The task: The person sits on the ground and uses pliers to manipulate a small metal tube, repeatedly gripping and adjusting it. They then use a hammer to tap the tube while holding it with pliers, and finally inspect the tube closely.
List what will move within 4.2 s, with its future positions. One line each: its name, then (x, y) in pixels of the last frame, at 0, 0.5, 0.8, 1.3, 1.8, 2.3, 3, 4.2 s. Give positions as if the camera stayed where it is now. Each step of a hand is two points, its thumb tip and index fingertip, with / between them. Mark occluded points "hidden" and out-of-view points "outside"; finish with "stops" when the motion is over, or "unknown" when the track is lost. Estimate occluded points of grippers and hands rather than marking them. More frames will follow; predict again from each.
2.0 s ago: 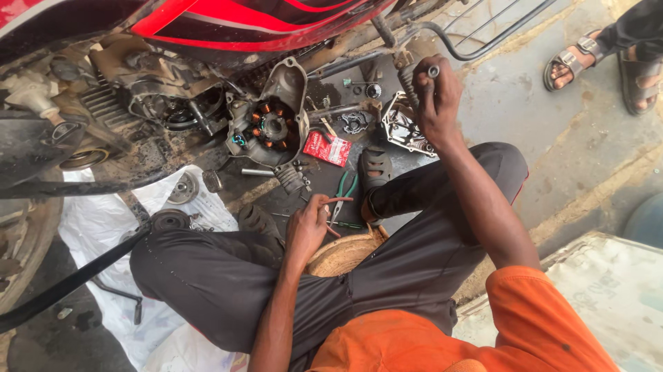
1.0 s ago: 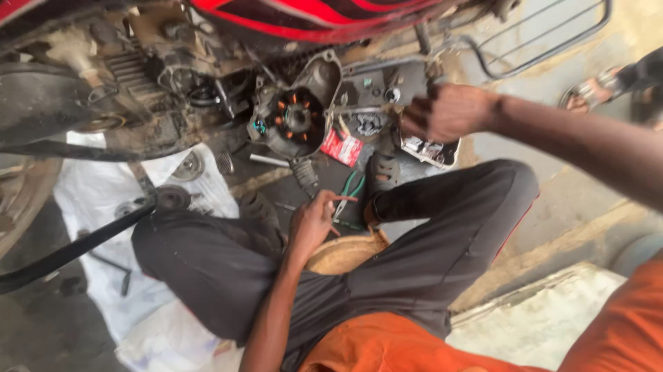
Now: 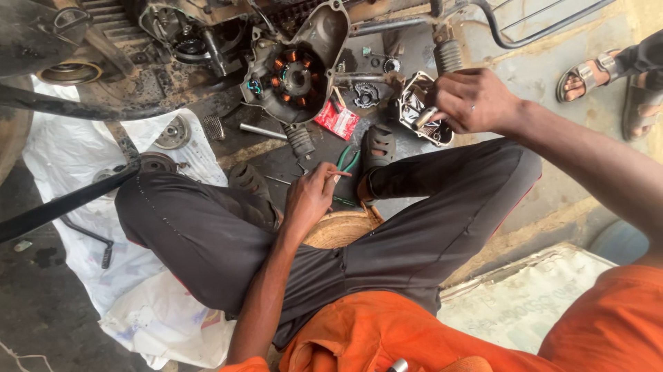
small metal tube with holes: (427, 117) (428, 105) (428, 99) (429, 89) (400, 159) (365, 187) (366, 201) (246, 208)
left hand: (332, 178)/(333, 171) (327, 179)/(329, 172) (331, 183)/(336, 175) (335, 179)/(333, 172) (349, 179)/(350, 164) (366, 191)/(364, 172) (358, 195)/(364, 185) (246, 206)/(227, 203)
right hand: (439, 107)/(457, 103) (442, 79)/(443, 66) (442, 86)/(441, 73) (443, 100)/(456, 83) (392, 161)/(392, 157) (361, 186)/(361, 179) (354, 189)/(346, 172) (325, 204)/(314, 172)

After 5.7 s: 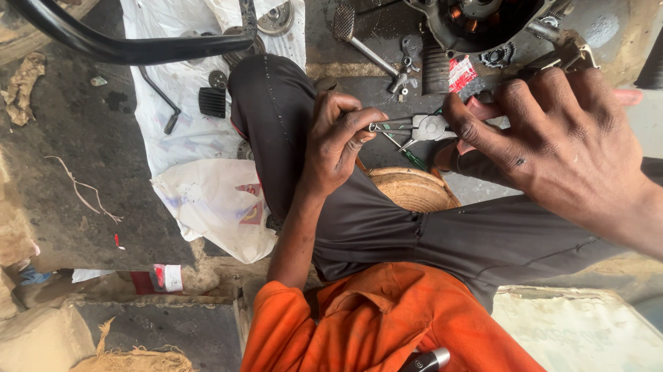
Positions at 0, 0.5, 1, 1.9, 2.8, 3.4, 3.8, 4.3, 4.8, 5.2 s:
small metal tube with holes: (373, 127) (372, 124) (375, 128) (371, 123) (369, 123) (365, 128) (364, 125) (360, 133) (363, 138) (366, 142)
red-handled pliers: (466, 124) (464, 121) (464, 124) (459, 130) (466, 124) (456, 132) (453, 131) (465, 130) (445, 157) (446, 149)
left hand: (377, 133)/(381, 116) (377, 132)/(381, 113) (379, 136)/(383, 116) (375, 130)/(380, 111) (373, 129)/(377, 110) (373, 130)/(368, 114) (366, 126)/(366, 111) (368, 135)/(364, 121) (364, 144)/(376, 125) (367, 148)/(377, 132)
right hand: (496, 153)/(458, 109) (498, 149)/(450, 103) (493, 150)/(449, 97) (493, 152)/(445, 109) (491, 151)/(455, 99) (482, 153)/(440, 105) (484, 149)/(441, 103) (501, 153)/(454, 110) (450, 177)/(451, 147) (451, 171)/(475, 158)

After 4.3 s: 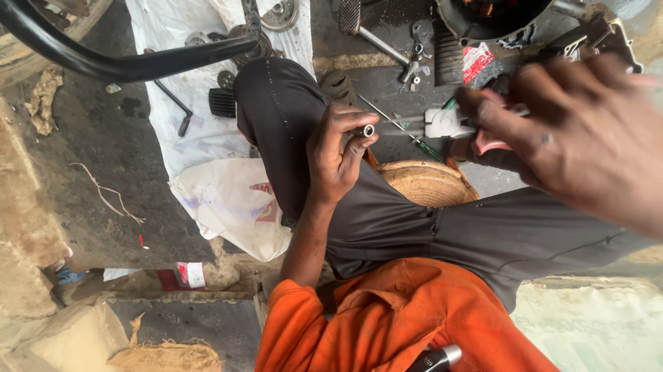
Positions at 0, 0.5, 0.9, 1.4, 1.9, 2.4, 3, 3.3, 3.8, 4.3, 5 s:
small metal tube with holes: (368, 130) (370, 136) (373, 139) (374, 140) (373, 138) (358, 153) (353, 166) (405, 240) (406, 230) (407, 222) (390, 175)
red-handled pliers: (479, 121) (458, 149) (459, 142) (462, 142) (460, 147) (431, 161) (427, 183) (473, 208) (468, 217) (473, 208) (459, 153)
left hand: (376, 131)/(371, 117) (372, 142)/(383, 121) (375, 146)/(385, 128) (377, 146)/(384, 129) (375, 143)/(381, 126) (359, 151)/(366, 144) (357, 167)/(366, 155) (403, 226)/(420, 229) (399, 226)/(417, 230) (403, 223)/(423, 218) (382, 179)/(390, 163)
right hand: (519, 143)/(466, 100) (464, 171)/(464, 139) (465, 165)/(491, 150) (458, 166)/(485, 147) (461, 172)/(481, 144) (444, 178)/(455, 153) (431, 195)/(448, 187) (473, 225)/(489, 211) (480, 230)/(455, 210) (489, 226)/(470, 202) (445, 168)/(439, 150)

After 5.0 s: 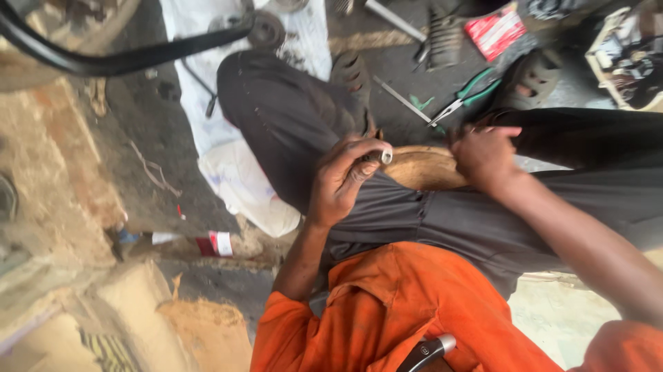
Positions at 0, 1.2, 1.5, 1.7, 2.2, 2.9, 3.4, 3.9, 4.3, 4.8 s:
small metal tube with holes: (383, 157) (385, 98) (382, 100) (381, 103) (389, 99) (386, 95) (394, 78) (402, 76) (394, 61) hidden
red-handled pliers: (482, 134) (459, 121) (451, 128) (467, 124) (444, 149) (444, 133) (441, 137) (513, 177) (575, 186) (478, 97)
left hand: (375, 161)/(384, 145) (388, 108)/(384, 85) (383, 108)/(381, 86) (384, 115)/(383, 91) (392, 105)/(390, 85) (376, 87)/(398, 68) (388, 81)/(397, 58) (396, 79)/(405, 54) (385, 67)/(389, 44) (406, 85)/(416, 65)
right hand: (464, 151)/(460, 132) (459, 139)/(469, 137) (456, 142)/(468, 140) (464, 154)/(470, 136) (459, 193)/(457, 141) (436, 169)/(436, 135) (433, 161)/(437, 144) (468, 158)/(479, 130) (498, 157)/(496, 145) (490, 131)/(507, 95)

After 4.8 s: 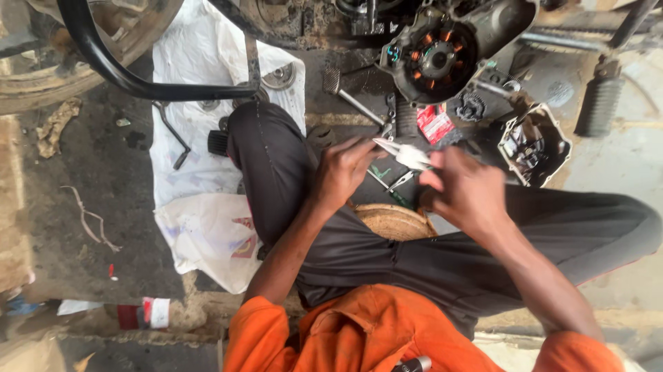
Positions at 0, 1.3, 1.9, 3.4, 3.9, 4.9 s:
red-handled pliers: (428, 165) (425, 178) (413, 183) (398, 187) (402, 189) (405, 190)
left hand: (375, 152)/(384, 138) (334, 110)/(349, 110) (329, 112)/(343, 111) (339, 117)/(353, 117) (346, 122)/(359, 121) (325, 115)/(342, 116)
right hand: (437, 191)/(448, 165) (421, 199)/(429, 177) (405, 196)/(403, 197) (405, 200)/(392, 208) (411, 200)/(396, 215) (401, 205)/(403, 213)

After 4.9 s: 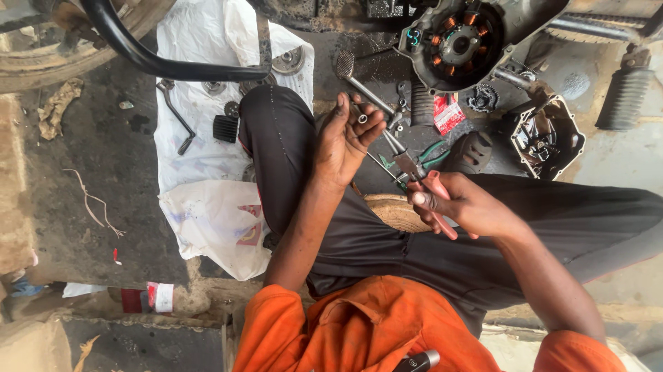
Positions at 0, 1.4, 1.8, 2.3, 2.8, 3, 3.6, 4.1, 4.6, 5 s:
small metal tube with holes: (358, 114) (341, 114) (337, 116) (338, 120) (342, 116) (336, 112) (338, 118) (343, 119) (348, 121) (347, 123)
red-handled pliers: (420, 181) (427, 141) (418, 144) (405, 164) (413, 145) (414, 144) (422, 143) (428, 143) stops
left hand: (338, 101)/(355, 103) (329, 111)/(340, 107) (327, 113)/(336, 108) (317, 111)/(327, 103) (319, 110)/(327, 102) (327, 112)/(329, 105) (339, 119)/(338, 114) (341, 119)/(343, 115) (348, 123)/(348, 120) (349, 122)/(349, 119)
right hand: (415, 196)/(416, 204) (426, 161)/(445, 126) (434, 152)/(441, 134) (393, 185)/(406, 165) (411, 162)/(432, 138) (413, 164)/(435, 137) (434, 170)/(441, 133) (439, 179)/(449, 133) (429, 178)/(434, 131) (431, 178)/(445, 138)

